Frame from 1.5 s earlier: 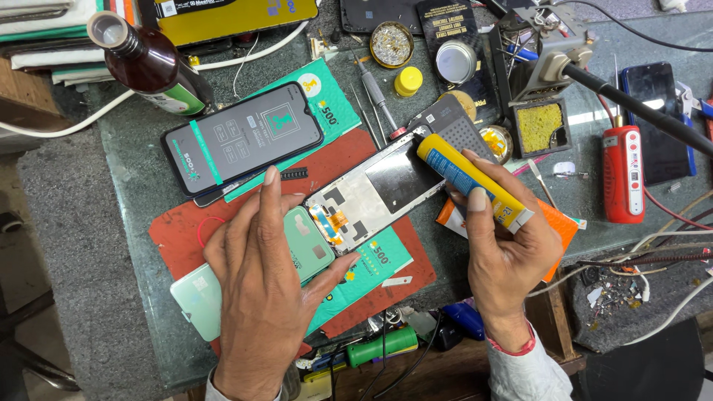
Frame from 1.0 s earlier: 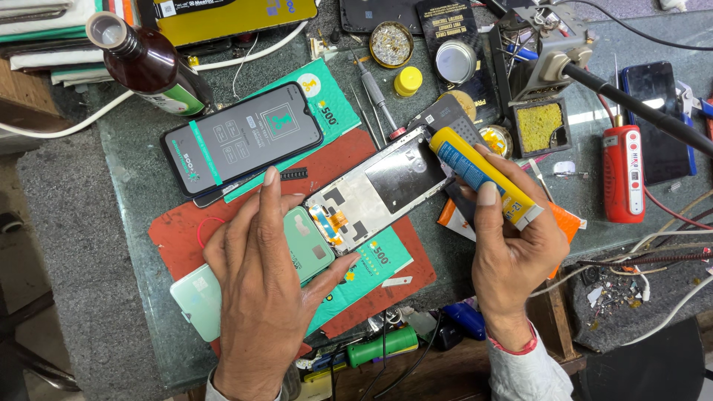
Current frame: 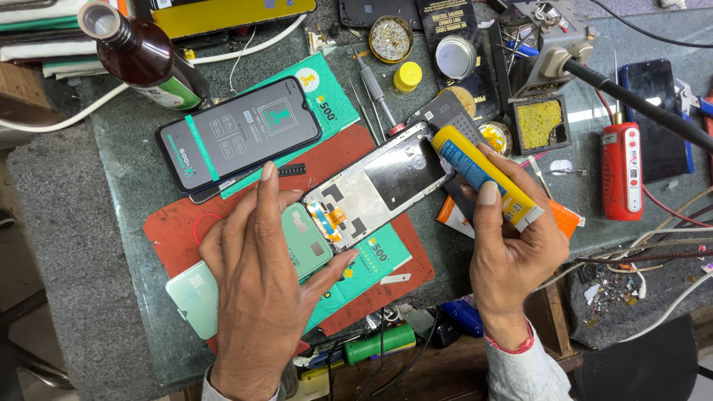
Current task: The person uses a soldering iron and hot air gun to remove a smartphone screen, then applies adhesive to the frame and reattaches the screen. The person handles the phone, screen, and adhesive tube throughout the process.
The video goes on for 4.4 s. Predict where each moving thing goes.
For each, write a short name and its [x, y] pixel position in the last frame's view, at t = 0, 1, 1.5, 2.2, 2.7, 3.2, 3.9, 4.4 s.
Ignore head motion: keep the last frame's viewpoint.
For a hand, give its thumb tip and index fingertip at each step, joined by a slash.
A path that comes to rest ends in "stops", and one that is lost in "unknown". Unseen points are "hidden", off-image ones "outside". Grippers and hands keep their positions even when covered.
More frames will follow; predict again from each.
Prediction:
yellow adhesive tube: [486, 178] [501, 193] [506, 201] [511, 211] [515, 218] [518, 224] [460, 200] [398, 190]
right hand: [488, 182]/[496, 155] [507, 197]/[511, 174] [510, 205]/[517, 180] [514, 216]/[522, 195] [517, 224]/[526, 199] [521, 228]/[526, 209] [478, 189]/[492, 151] [404, 181]/[412, 127]

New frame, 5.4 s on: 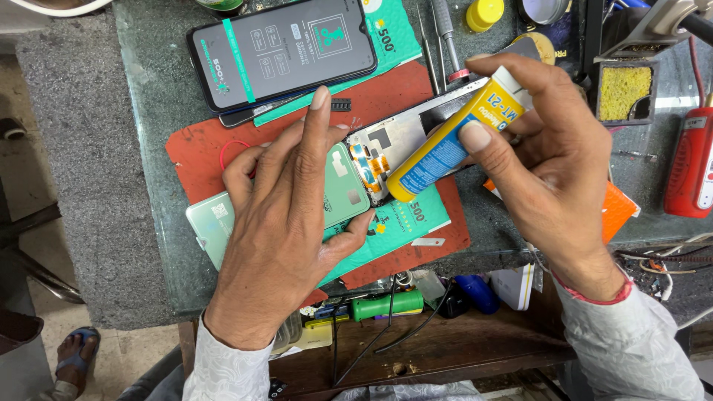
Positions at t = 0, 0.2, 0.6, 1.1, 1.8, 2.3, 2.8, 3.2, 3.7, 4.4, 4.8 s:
yellow adhesive tube: [457, 138] [452, 139] [469, 134] [465, 133] [476, 130] [490, 126] [492, 127] [495, 126] [517, 122] [530, 117] [525, 119]
right hand: [469, 129]/[484, 65] [462, 131]/[478, 68] [478, 126]/[500, 60] [477, 126]/[493, 61] [486, 123]/[507, 57] [503, 117]/[525, 54] [502, 120]/[527, 56] [508, 119]/[532, 58] [528, 113]/[560, 48] [541, 108]/[573, 46] [537, 112]/[568, 49]

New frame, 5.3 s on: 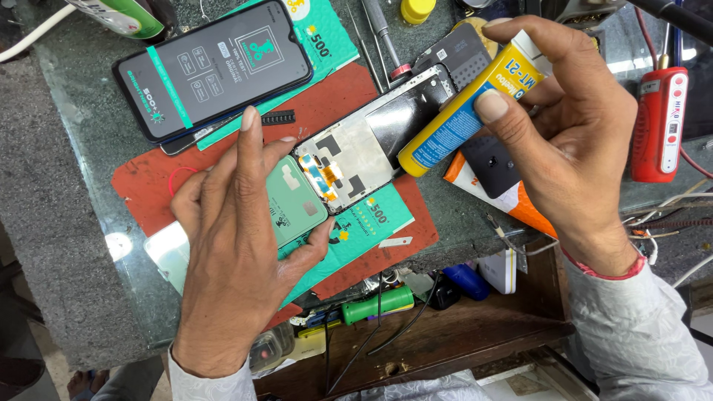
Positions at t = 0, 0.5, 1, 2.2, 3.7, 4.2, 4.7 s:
yellow adhesive tube: [471, 107] [489, 101] [513, 91] [541, 82] [564, 75] [572, 72] [575, 71]
right hand: [483, 98]/[505, 30] [499, 92]/[525, 27] [525, 80]/[555, 17] [554, 64]/[594, 7] [581, 62]/[625, 1] [595, 59]/[639, 4] [596, 62]/[645, 3]

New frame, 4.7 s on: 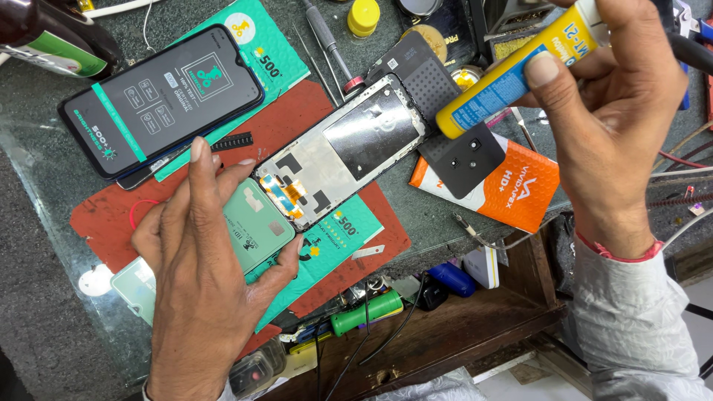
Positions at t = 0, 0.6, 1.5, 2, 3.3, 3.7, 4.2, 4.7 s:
yellow adhesive tube: [519, 69] [533, 66] [481, 181] [432, 169] [464, 226] [397, 232] [348, 211] [342, 208]
replacement screen with green backing film: [250, 229] [250, 230] [217, 244] [212, 259] [313, 130] [367, 87] [374, 75] [379, 70]
left hand: [300, 248]/[195, 149] [299, 249]/[194, 149] [221, 320]/[123, 251] [195, 347]/[131, 277] [295, 116]/[267, 88] [382, 44]/outside [395, 41]/[407, 1] [401, 38]/outside
right hand: [536, 59]/outside [555, 75]/[602, 14] [524, 156]/[501, 133] [476, 148]/[438, 112] [503, 231]/[491, 207] [418, 254]/[423, 214] [358, 225]/[366, 192] [351, 224]/[357, 188]

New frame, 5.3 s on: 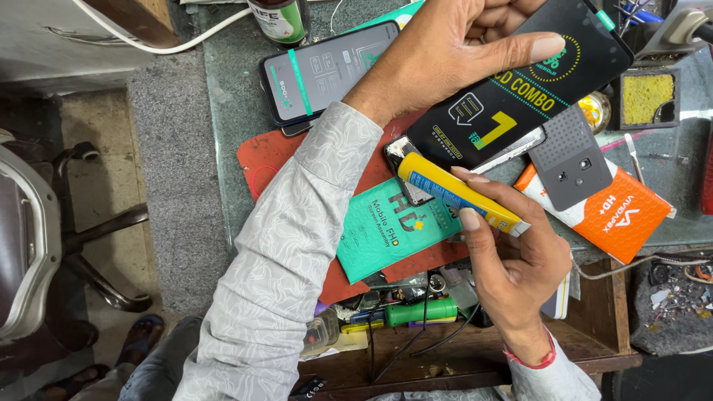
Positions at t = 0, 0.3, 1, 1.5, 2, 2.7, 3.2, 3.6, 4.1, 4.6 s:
yellow adhesive tube: [460, 194] [459, 196] [459, 201] [468, 205] [477, 215] [489, 233] [496, 241] [501, 243] [506, 247] [640, 198]
replacement screen with green backing film: [517, 85] [518, 86] [518, 90] [517, 93] [518, 96] [519, 99] stops
left hand: [546, 55]/[555, 19] [545, 55]/[548, 25] [541, 59]/[538, 39] [546, 53]/[487, 57] [543, 53]/[525, 60] [542, 53]/[532, 50] [541, 52]/[535, 52] [541, 58]/[531, 51] [541, 56]/[532, 50] [542, 34]/[552, 20]
right hand: [467, 209]/[479, 181] [468, 211]/[480, 183] [468, 214]/[480, 190] [477, 216]/[490, 192] [487, 225]/[495, 204] [503, 240]/[510, 219] [510, 246]/[518, 226] [516, 251]/[524, 229] [521, 260]/[528, 235] [691, 215]/[698, 194]

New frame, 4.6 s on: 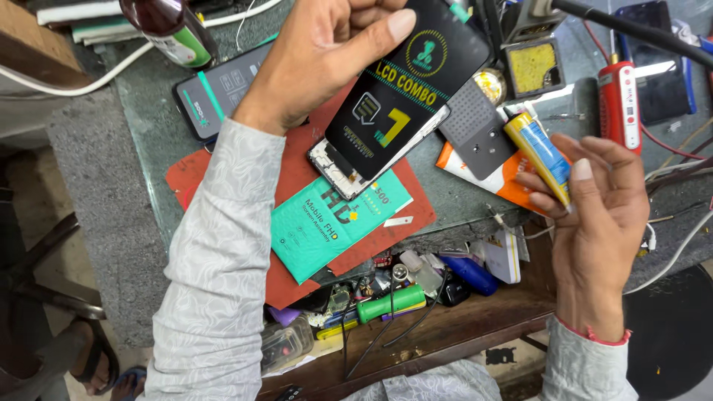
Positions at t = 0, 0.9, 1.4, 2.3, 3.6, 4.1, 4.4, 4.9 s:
yellow adhesive tube: [540, 156] [555, 142] stops
replacement screen with green backing film: [407, 89] [370, 133] [270, 216] [284, 219] [260, 201] [264, 199] [236, 204] [173, 224]
open smartphone frame: [343, 167] [343, 167] [343, 167] [343, 167] [380, 131] [385, 128] [376, 158] [337, 201]
left hand: [407, 24]/[417, 12] [372, 213]/[329, 80] [335, 228]/[255, 146] [343, 227]/[273, 155] [334, 221]/[246, 142] [333, 222]/[254, 140] [304, 245]/[234, 146] [234, 269]/[183, 165]
right hand: [581, 163]/[588, 144] [378, 138]/[398, 113] [398, 187]/[354, 151] [358, 210]/[335, 157] [432, 144]/[378, 61] [437, 134]/[379, 55] [442, 174]/[407, 81] [391, 230]/[374, 130]

